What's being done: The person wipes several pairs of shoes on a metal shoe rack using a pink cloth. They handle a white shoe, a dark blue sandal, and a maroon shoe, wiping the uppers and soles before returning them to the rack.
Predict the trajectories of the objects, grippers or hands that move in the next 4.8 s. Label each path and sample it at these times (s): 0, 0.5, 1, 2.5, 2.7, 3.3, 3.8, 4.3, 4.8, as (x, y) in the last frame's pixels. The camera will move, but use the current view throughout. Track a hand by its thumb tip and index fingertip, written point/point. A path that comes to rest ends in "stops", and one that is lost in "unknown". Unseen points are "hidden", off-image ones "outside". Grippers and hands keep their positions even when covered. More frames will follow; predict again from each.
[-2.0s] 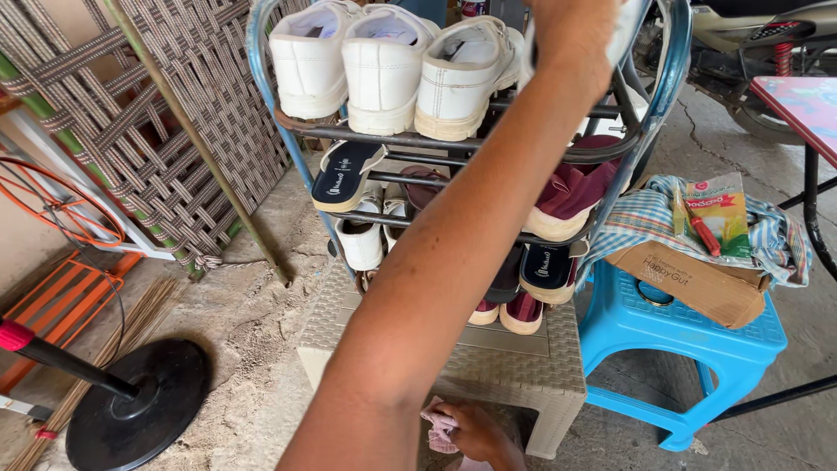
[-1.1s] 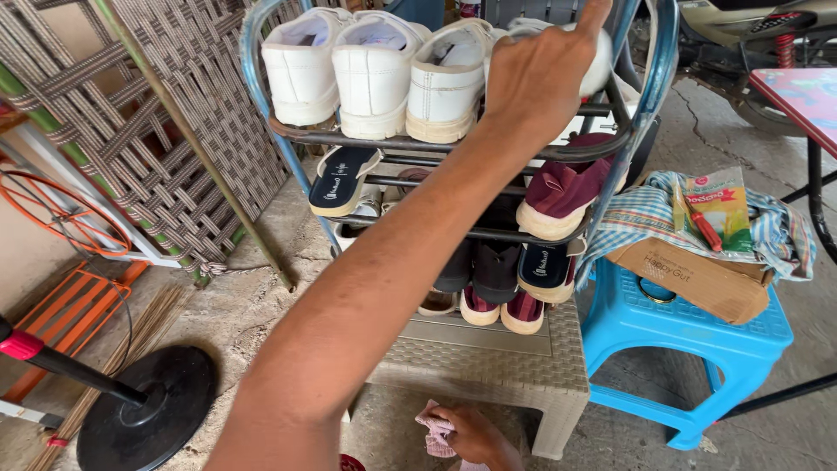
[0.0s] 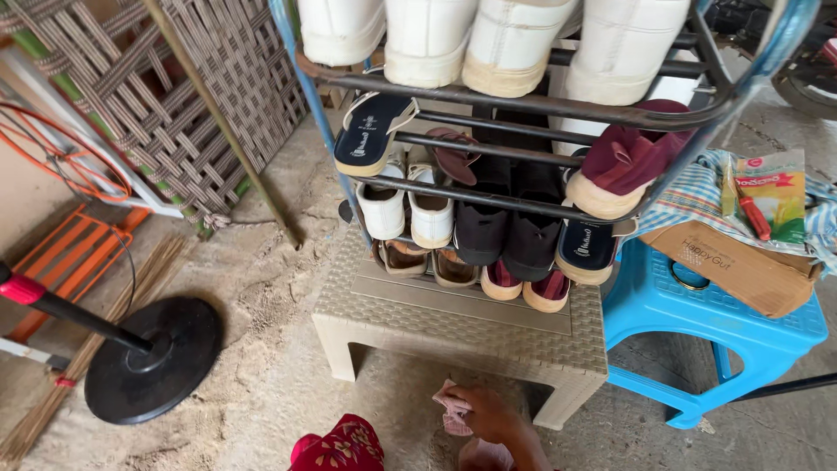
maroon shoe with cream sole: (630, 160) (630, 160) (630, 160) (412, 350) (413, 358) (492, 330) (475, 352) (467, 351) (488, 345)
pink cloth: (452, 408) (447, 409) hidden (480, 372) (531, 341) (462, 342) (495, 345) (490, 338) (468, 349)
left hand: (565, 397)/(564, 345) (580, 411)/(581, 348) (646, 232)/(607, 145) (368, 398)/(356, 363) (389, 387)/(371, 374) (454, 365)/(444, 331) (450, 382)/(442, 338) (440, 379)/(435, 338) (436, 360)/(435, 336)
right hand: (460, 416)/(443, 392) (456, 419)/(438, 396) (448, 395)/(440, 380) (486, 376)/(480, 346) (528, 353)/(539, 328) (477, 370)/(475, 340) (511, 369)/(497, 348) (506, 362)/(493, 347) (488, 364)/(476, 344)

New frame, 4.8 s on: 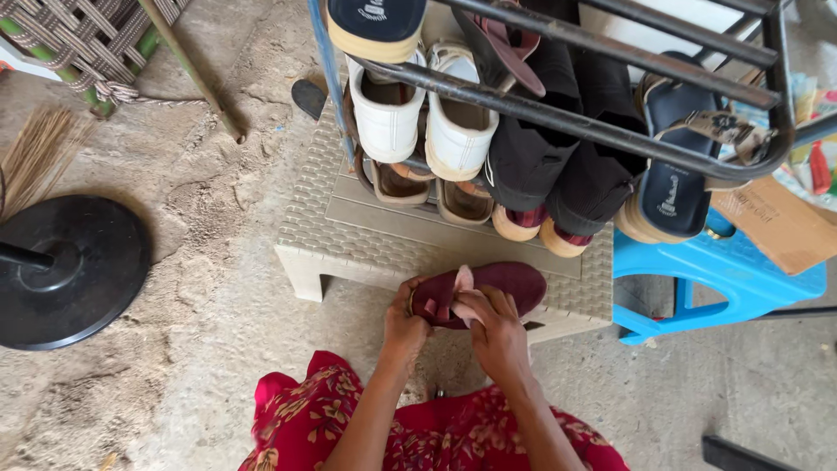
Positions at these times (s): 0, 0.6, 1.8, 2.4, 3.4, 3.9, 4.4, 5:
maroon shoe with cream sole: (487, 290) (471, 295) (472, 298) (442, 328) (438, 309) (472, 288) (470, 289) (469, 281)
pink cloth: (468, 298) (512, 288) (528, 281) (484, 286) (480, 331) (453, 294) (451, 300) (461, 291)
left hand: (430, 309)/(427, 281) (424, 298)/(422, 277) (450, 321)/(435, 269) (425, 321)/(424, 287) (407, 306)/(404, 268) (418, 306)/(398, 289) (424, 303)/(398, 273) (420, 298)/(401, 273)
right hand: (490, 315)/(479, 293) (518, 301)/(504, 288) (532, 302)/(540, 267) (501, 310)/(485, 289) (500, 316)/(487, 290) (477, 320)/(460, 290) (472, 319)/(457, 296) (465, 319)/(466, 291)

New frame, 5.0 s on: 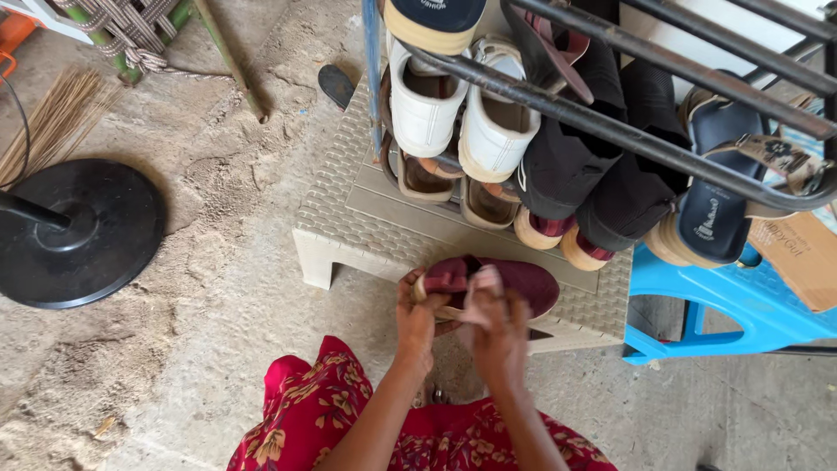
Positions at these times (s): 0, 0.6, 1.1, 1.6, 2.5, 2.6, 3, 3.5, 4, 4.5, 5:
maroon shoe with cream sole: (494, 285) (488, 278) (504, 282) (499, 280) (495, 287) (479, 295) (470, 311) (497, 310) (467, 308) (476, 303) (482, 298)
pink cloth: (483, 294) (502, 290) (482, 295) (482, 292) (479, 296) (502, 294) (491, 300) (477, 311) (510, 290) (500, 291) (527, 290)
left hand: (443, 298)/(424, 271) (449, 292)/(428, 280) (460, 293)/(438, 277) (451, 294)/(432, 278) (445, 311)/(432, 280) (441, 316)/(431, 281) (446, 319)/(471, 285) (446, 312)/(457, 259) (444, 314)/(429, 270) (456, 304)/(437, 277) (462, 287)/(440, 289)
right hand: (485, 324)/(489, 295) (516, 322)/(506, 291) (501, 332)/(487, 308) (494, 326)/(484, 301) (495, 326)/(493, 302) (507, 323)/(507, 296) (517, 329)/(505, 297) (493, 323)/(479, 306) (521, 321)/(514, 290) (512, 324)/(504, 296) (521, 317)/(528, 293)

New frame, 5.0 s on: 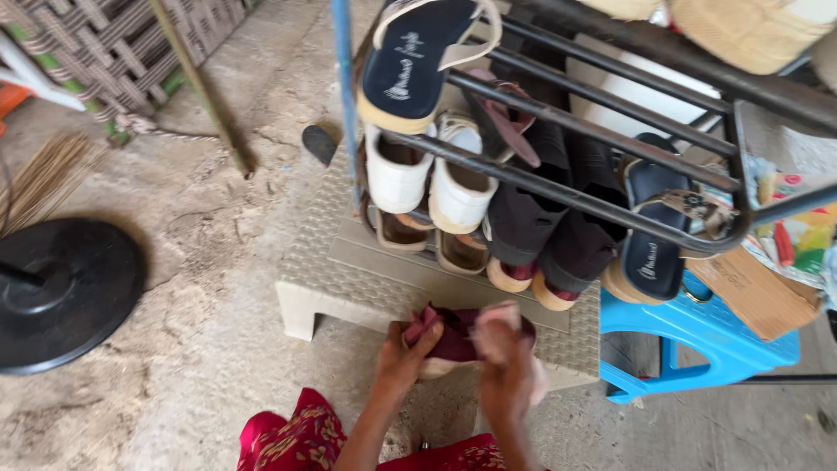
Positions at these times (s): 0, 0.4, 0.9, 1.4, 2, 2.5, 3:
maroon shoe with cream sole: (455, 336) (489, 326) (473, 339) (467, 339) (461, 343) (459, 350) (444, 337)
pink cloth: (497, 327) (439, 342) (524, 321) (523, 333) (525, 319) (507, 319) (516, 326)
left hand: (435, 326)/(416, 328) (408, 309)/(428, 317) (452, 365)/(438, 328) (434, 348)/(425, 317) (419, 354)/(427, 320) (423, 352)/(435, 343) (395, 346)/(401, 328)
right hand: (493, 353)/(498, 330) (455, 360)/(443, 332) (525, 344)/(521, 315) (527, 351)/(514, 332) (530, 340)/(519, 320) (511, 343)/(499, 335) (517, 341)/(511, 328)

